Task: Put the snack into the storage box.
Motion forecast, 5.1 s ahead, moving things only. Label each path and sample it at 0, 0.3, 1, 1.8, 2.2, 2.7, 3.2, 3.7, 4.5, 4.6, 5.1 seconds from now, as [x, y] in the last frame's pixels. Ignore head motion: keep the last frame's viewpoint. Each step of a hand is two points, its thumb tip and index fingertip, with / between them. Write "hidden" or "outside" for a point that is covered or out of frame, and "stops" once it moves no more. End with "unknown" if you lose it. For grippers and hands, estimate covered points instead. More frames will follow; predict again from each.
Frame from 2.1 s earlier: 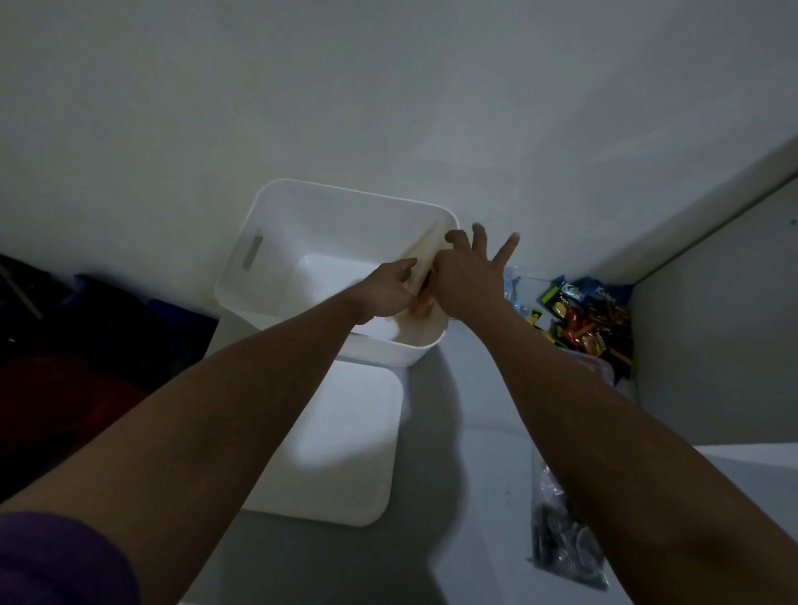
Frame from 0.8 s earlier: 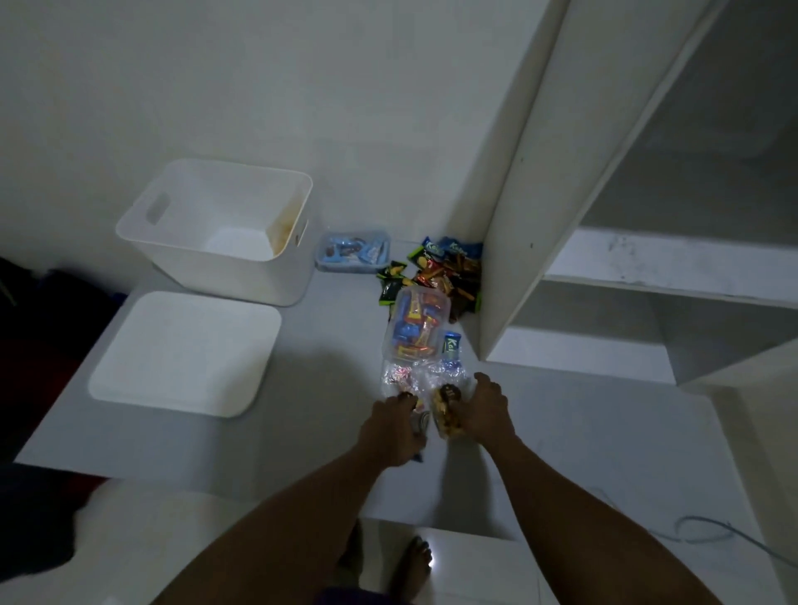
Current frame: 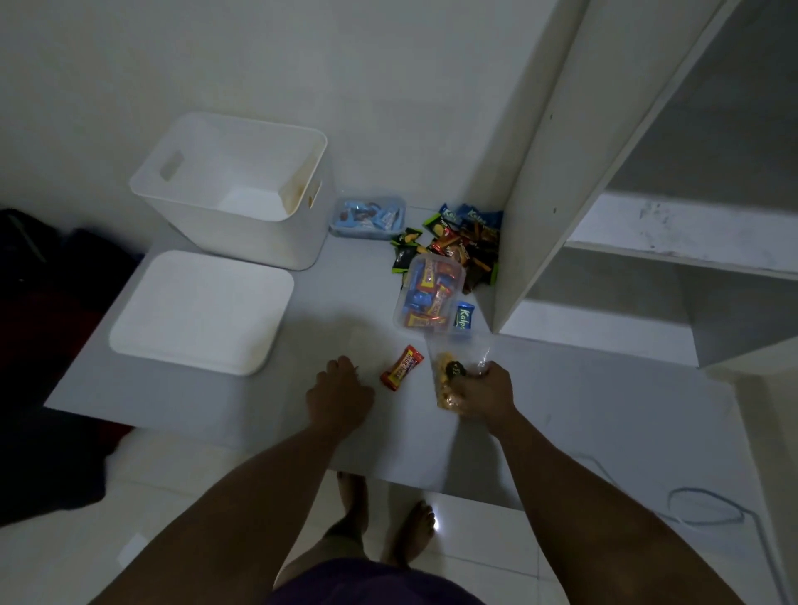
clear pouch of dark cookies: [347, 389] [330, 349] [225, 160] [260, 202] [271, 216] [284, 222] stops
clear pouch of yellow snacks: [454, 378] [424, 326] [275, 165] [279, 191] [288, 187] [291, 187] stops
clear tub of light blue snacks: [368, 217] [368, 217] [368, 217] [368, 217] [368, 217] [368, 217] [368, 217] [368, 217] [378, 211] [378, 211] [374, 236]
left hand: [365, 389]/[350, 375] [337, 328]/[324, 323] [191, 121]/[210, 142] [245, 172]/[245, 179] [272, 180]/[276, 203] [275, 205]/[279, 213] [277, 171]/[287, 178] [369, 144]/[365, 128] [368, 235]/[366, 195] [366, 236]/[367, 193] [386, 259]/[350, 222]
right hand: [449, 379]/[463, 379] [420, 315]/[436, 309] [280, 115]/[276, 141] [265, 188]/[278, 162] [290, 199]/[292, 187] [301, 188]/[303, 173] [316, 194]/[323, 190] [424, 218]/[427, 222] [418, 276]/[444, 285] [418, 273]/[438, 283] [428, 266]/[435, 279]

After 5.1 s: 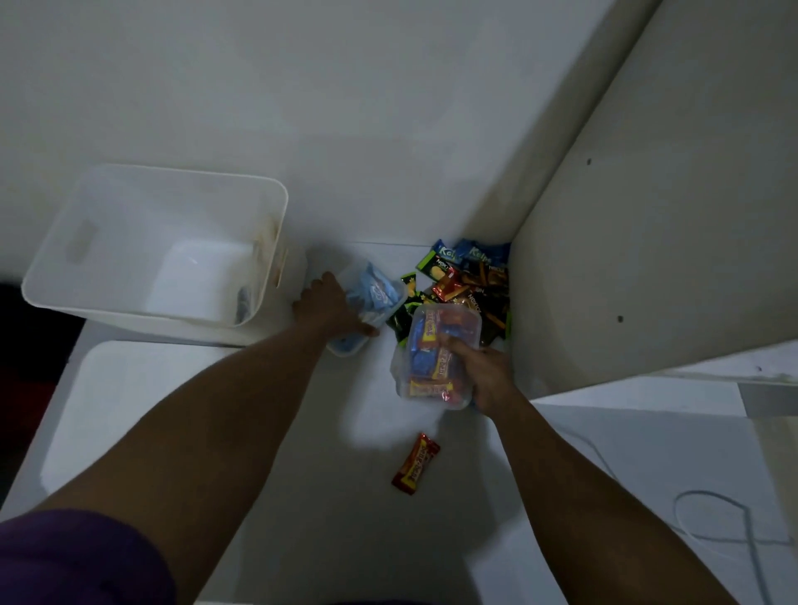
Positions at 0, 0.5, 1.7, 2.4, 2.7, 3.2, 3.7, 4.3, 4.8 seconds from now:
clear tub of blue and red snacks: [440, 354] [443, 367] [330, 433] [338, 423] [352, 419] [348, 260] [122, 199] [179, 267] [178, 268]
clear tub of light blue snacks: [363, 306] [348, 378] [307, 452] [324, 433] [345, 430] [344, 277] [120, 223] [182, 277] [190, 275]
left hand: [381, 334]/[330, 285] [374, 394]/[321, 374] [284, 416]/[308, 428] [307, 441]/[313, 439] [312, 425]/[325, 429] [303, 274]/[304, 268] [31, 211]/[31, 191] [151, 264]/[151, 266] [150, 269]/[152, 248]
right hand: [436, 345]/[443, 350] [458, 342]/[443, 344] [320, 411]/[335, 389] [349, 421]/[381, 409] [352, 434]/[366, 419] [385, 286]/[365, 297] [126, 219]/[187, 186] [192, 267]/[197, 272] [183, 261]/[197, 266]

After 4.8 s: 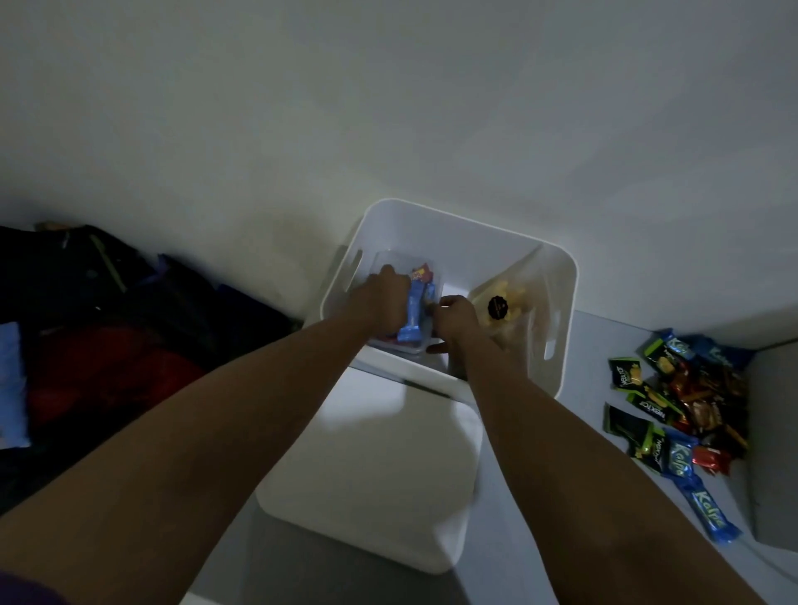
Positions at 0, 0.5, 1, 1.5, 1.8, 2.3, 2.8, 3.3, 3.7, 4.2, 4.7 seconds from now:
clear tub of blue and red snacks: [405, 303] [399, 299] [389, 296] stops
red and yellow snack bar: [638, 594] [638, 594] [638, 594] [638, 594] [642, 585] [683, 497] hidden hidden hidden hidden hidden
handful of green, black and red snack packets: [646, 409] [646, 409] [646, 409] [646, 409] [646, 409] [643, 413] [634, 401] [620, 384] [624, 391] [637, 387] [611, 301]
handful of blue and brown snack packets: [696, 437] [696, 437] [696, 437] [696, 437] [696, 437] [694, 457] [687, 439] [663, 428] [669, 429] [709, 425] [698, 294]
left hand: [402, 306]/[402, 284] [404, 311]/[397, 295] [543, 306]/[529, 282] [676, 539]/[649, 493] [645, 566]/[627, 524] [681, 493]/[703, 418] [663, 468]/[681, 395] [667, 430]/[662, 400] [672, 433]/[677, 410] [685, 428]/[687, 415] [695, 372]/[692, 367]
right hand: [429, 303]/[430, 308] [440, 305]/[441, 297] [613, 310]/[603, 298] [684, 591]/[695, 560] outside/[673, 572] [694, 501]/[732, 470] [661, 452]/[719, 398] [665, 439]/[684, 408] [679, 440]/[691, 412] [728, 452]/[740, 439] [746, 370]/[755, 369]

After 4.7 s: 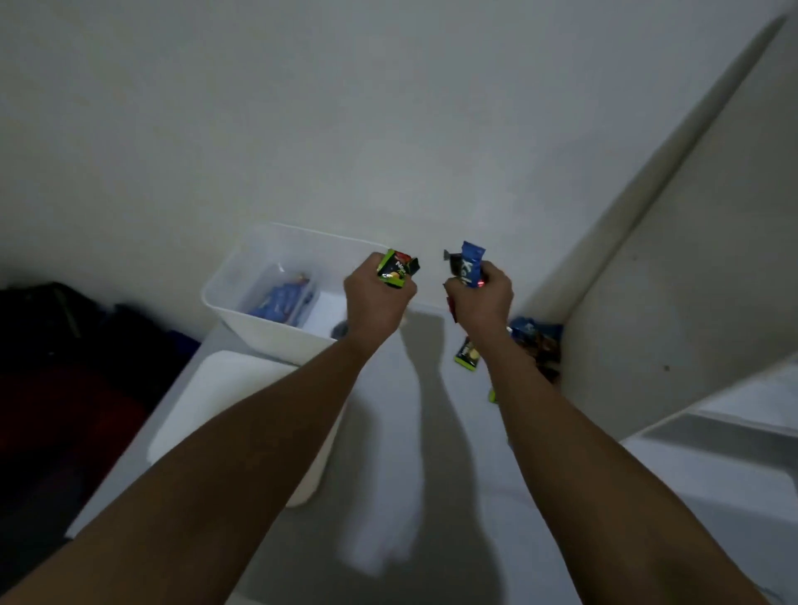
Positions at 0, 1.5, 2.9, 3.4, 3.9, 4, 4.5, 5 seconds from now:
handful of green, black and red snack packets: [397, 267] [323, 328] stops
handful of blue and brown snack packets: [468, 266] [334, 303] stops
handful of red, gold and blue snack packets: [504, 349] [504, 349] [475, 366] [465, 357] [459, 360] [458, 357] [464, 350] [450, 351]
handful of blue, black and red snack packets: [539, 339] [539, 339] [527, 353] [515, 350] [501, 356] [498, 359] [493, 368] [480, 370]
left hand: [407, 285]/[399, 278] [453, 280]/[445, 268] [496, 346]/[488, 337] [481, 366]/[483, 337] [468, 355]/[469, 339] [465, 357]/[468, 338] [473, 342]/[470, 338] [455, 344]/[455, 342]
right hand: [451, 288]/[455, 287] [497, 338]/[500, 348] [487, 367]/[523, 341] [483, 357]/[529, 323] [484, 351]/[510, 338] [485, 352]/[506, 340] [494, 362]/[500, 346] [472, 361]/[483, 348]

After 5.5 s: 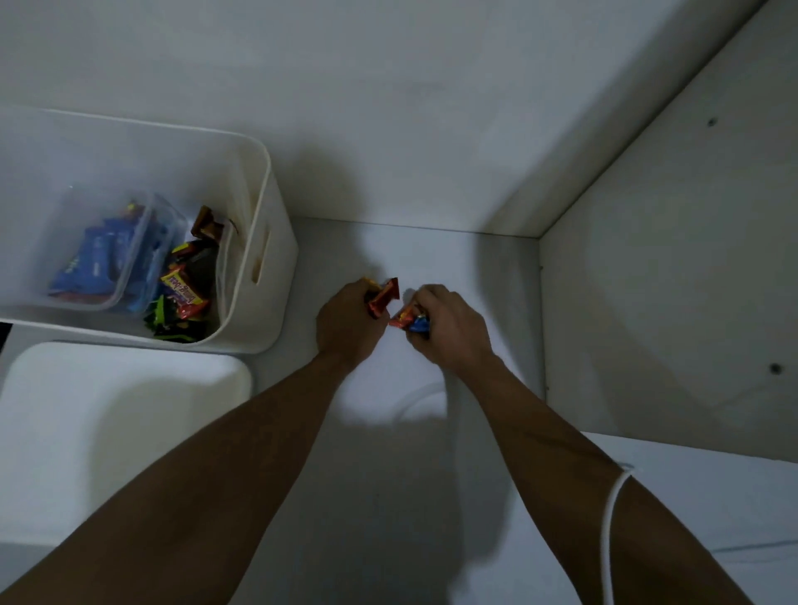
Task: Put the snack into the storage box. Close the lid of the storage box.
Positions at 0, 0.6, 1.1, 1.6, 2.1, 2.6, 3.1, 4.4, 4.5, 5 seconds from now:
handful of red, gold and blue snack packets: [380, 296] [387, 217] [133, 172] [183, 253] [183, 253] [183, 253] [183, 253] hidden hidden hidden
handful of blue, black and red snack packets: [413, 319] [458, 220] [219, 122] [198, 289] [198, 289] [198, 289] [198, 289] hidden hidden hidden
white storage box lid: [112, 430] [112, 430] [112, 430] [112, 430] [112, 430] [112, 430] [125, 438] [44, 241] [74, 226] [116, 221]
left hand: [378, 309]/[377, 309] [391, 239]/[379, 224] [75, 173]/[79, 187] outside/[106, 183] [29, 239]/[41, 233] [17, 469]/[10, 454] [35, 459]/outside outside outside outside
right hand: [411, 332]/[416, 304] [418, 223]/[446, 221] [80, 89]/[134, 123] [139, 66]/[138, 106] [262, 240]/[268, 239] [220, 465]/[240, 452] [197, 469]/[240, 452] [141, 317]/[201, 272] [171, 290]/[224, 259] [209, 252]/[261, 238]

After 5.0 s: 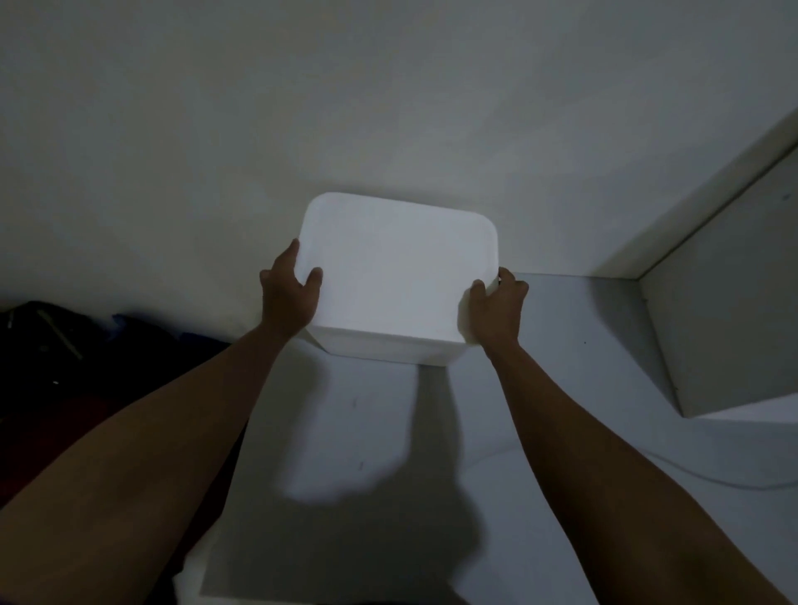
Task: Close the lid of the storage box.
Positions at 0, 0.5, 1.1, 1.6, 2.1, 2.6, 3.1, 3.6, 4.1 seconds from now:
left hand: [321, 274]/[297, 251] [317, 271]/[287, 248] [321, 268]/[288, 245] [326, 266]/[296, 245] [359, 286]/[312, 235] [380, 318]/[357, 246] [377, 281]/[348, 213] [379, 273]/[344, 207] [399, 299]/[374, 251]
right hand: [480, 281]/[499, 273] [482, 275]/[488, 270] [491, 285]/[499, 270] [490, 289]/[494, 270] [490, 284]/[498, 262] [462, 279]/[479, 247] [435, 254]/[471, 228] [431, 255]/[471, 225] [442, 256]/[467, 240]

